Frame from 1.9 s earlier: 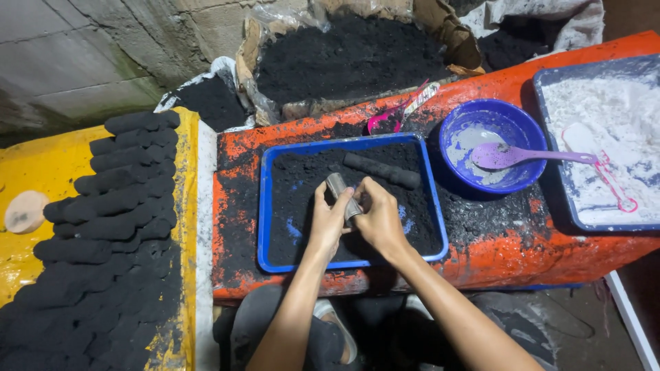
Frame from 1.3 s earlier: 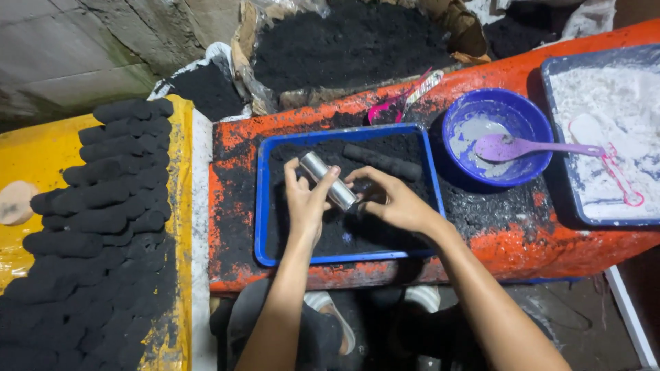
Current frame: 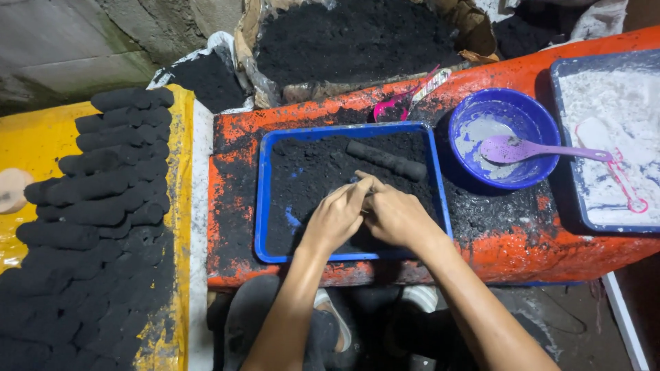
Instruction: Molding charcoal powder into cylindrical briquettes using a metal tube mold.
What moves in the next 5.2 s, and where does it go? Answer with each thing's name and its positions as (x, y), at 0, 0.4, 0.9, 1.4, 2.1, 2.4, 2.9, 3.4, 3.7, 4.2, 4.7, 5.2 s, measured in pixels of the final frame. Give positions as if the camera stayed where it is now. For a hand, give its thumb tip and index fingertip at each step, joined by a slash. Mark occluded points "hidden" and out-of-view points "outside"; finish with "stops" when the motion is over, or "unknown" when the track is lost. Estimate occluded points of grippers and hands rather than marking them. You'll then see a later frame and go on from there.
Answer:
metal tube mold: (363, 196) (358, 189) (355, 172) (316, 195) (313, 203) (318, 208) (325, 207) (307, 202) (302, 204) (333, 207) (300, 199) (305, 205)
black plunger rod: (387, 161) (387, 161) (387, 161) (387, 161) (387, 161) (383, 159) (381, 171) (383, 224) (370, 228) (361, 217) (383, 219) (378, 231)
left hand: (356, 209)/(371, 179) (355, 207)/(355, 159) (330, 159)/(319, 148) (314, 160)/(303, 163) (296, 162)/(298, 171) (310, 172)/(315, 178) (328, 162)/(323, 178) (296, 164)/(293, 176) (297, 168)/(285, 177) (332, 167)/(311, 177) (284, 158)/(278, 167) (290, 163)/(285, 171)
right hand: (362, 220)/(362, 213) (366, 209)/(366, 206) (361, 196)/(353, 186) (343, 236)/(351, 234) (388, 191)/(385, 180) (388, 193)/(389, 167) (386, 198)/(399, 173) (408, 259)/(403, 232) (388, 262)/(389, 235) (352, 227)/(380, 206) (400, 239)/(397, 217) (401, 249)/(389, 224)

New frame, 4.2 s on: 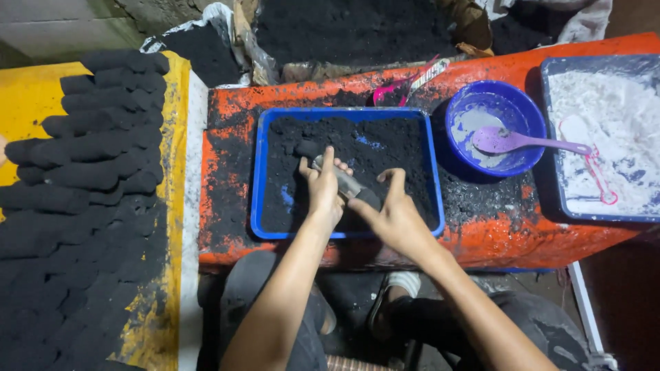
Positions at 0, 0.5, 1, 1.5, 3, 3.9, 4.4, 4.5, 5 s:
metal tube mold: (338, 178) (313, 165) (311, 174) (346, 168) (407, 149) stops
black plunger rod: (361, 194) (385, 193) (382, 203) (405, 168) (380, 139) stops
left hand: (331, 146)/(307, 157) (284, 134)/(276, 145) (289, 141)/(283, 149) (324, 138)/(318, 135) (333, 149)/(314, 170) (325, 144)/(324, 153) (328, 152)/(321, 150) (331, 147)/(324, 164) (354, 182)/(352, 134)
right hand: (353, 202)/(379, 183) (401, 214)/(397, 194) (402, 222)/(390, 199) (406, 202)/(408, 185) (347, 223)/(355, 161) (353, 190)/(349, 173) (366, 165)/(366, 161) (366, 162)/(369, 169) (363, 176)/(363, 169)

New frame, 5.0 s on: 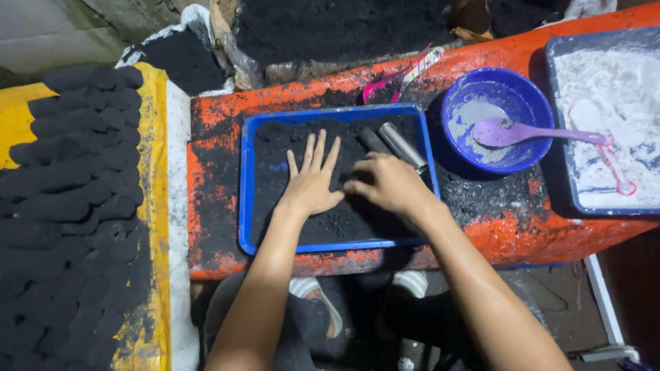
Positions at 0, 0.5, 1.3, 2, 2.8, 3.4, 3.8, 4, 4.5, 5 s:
left hand: (342, 192)/(338, 140) (352, 180)/(321, 151) (332, 143)/(330, 141) (316, 163)/(309, 138) (306, 149)/(283, 128) (297, 150)/(295, 140) (318, 218)/(302, 180) (304, 218)/(303, 196) (312, 183)/(309, 191) (314, 167)/(306, 178)
right hand: (349, 187)/(350, 178) (323, 222)/(333, 152) (338, 165)/(335, 141) (336, 166)/(344, 170) (312, 221)/(311, 154) (330, 182)/(330, 184) (335, 172)/(339, 173) (340, 184)/(344, 170) (363, 203)/(360, 177) (355, 180)/(352, 152)

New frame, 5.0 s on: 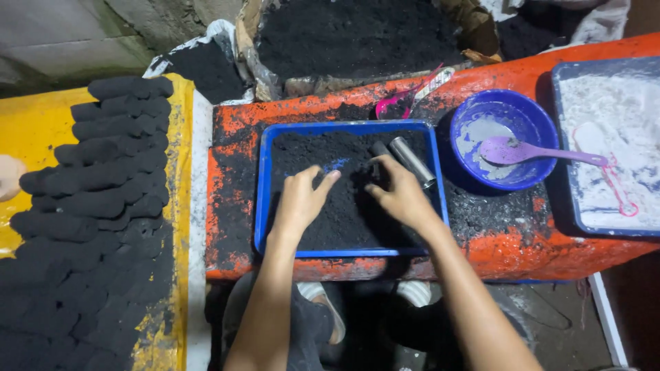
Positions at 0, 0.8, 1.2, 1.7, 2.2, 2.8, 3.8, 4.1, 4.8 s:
left hand: (333, 173)/(324, 182) (332, 163)/(326, 173) (325, 167)/(317, 151) (319, 167)/(316, 163) (342, 177)/(301, 147) (357, 187)/(361, 169) (337, 159)/(333, 179) (320, 164)/(318, 180) (328, 158)/(325, 190)
right hand: (370, 187)/(369, 160) (348, 238)/(351, 166) (344, 201)/(340, 184) (363, 174)/(363, 180) (370, 182)/(369, 178) (368, 168)/(365, 149) (340, 216)/(342, 167) (338, 198)/(328, 171) (353, 158)/(355, 171)

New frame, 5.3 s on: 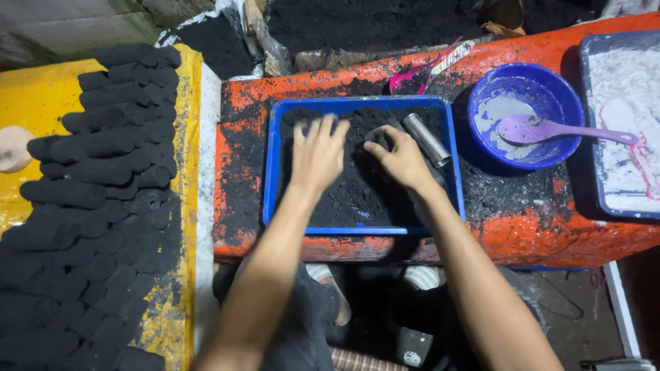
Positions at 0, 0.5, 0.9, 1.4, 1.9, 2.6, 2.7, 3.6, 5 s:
left hand: (339, 141)/(345, 126) (348, 126)/(362, 122) (392, 198)/(382, 158) (375, 178)/(383, 167) (364, 165)/(368, 155) (371, 184)/(358, 179) (371, 209)/(353, 202) (349, 150)/(338, 157) (319, 168)/(320, 130)
right hand: (366, 145)/(369, 135) (372, 147)/(372, 143) (389, 154)/(389, 151) (397, 151)/(396, 146) (396, 148)/(397, 138) (393, 153)/(402, 159) (387, 149)/(395, 152) (349, 157)/(355, 114) (314, 171)/(314, 127)

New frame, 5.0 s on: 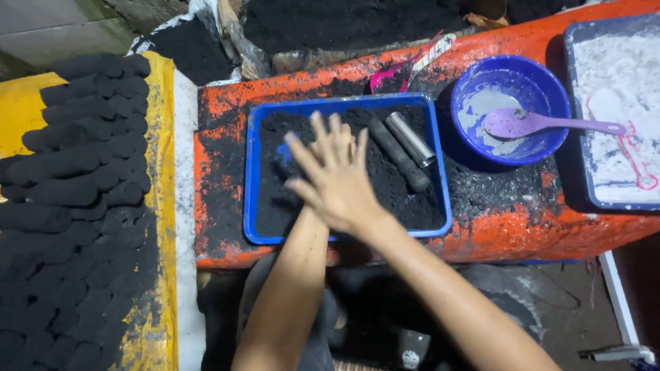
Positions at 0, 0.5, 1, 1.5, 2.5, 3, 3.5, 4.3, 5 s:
left hand: (295, 177)/(294, 137) (350, 165)/(326, 144) (345, 143)/(338, 128) (341, 145)/(338, 139) (354, 174)/(364, 148) (330, 171)/(329, 168) (360, 162)/(330, 144) (341, 150)/(333, 140) (333, 142)/(333, 161)
right hand: (289, 180)/(286, 134) (345, 226)/(352, 149) (349, 150)/(350, 131) (359, 148)/(367, 133) (386, 172)/(388, 147) (383, 190)/(376, 157) (335, 197)/(354, 133) (366, 157)/(360, 130) (371, 150)/(373, 152)

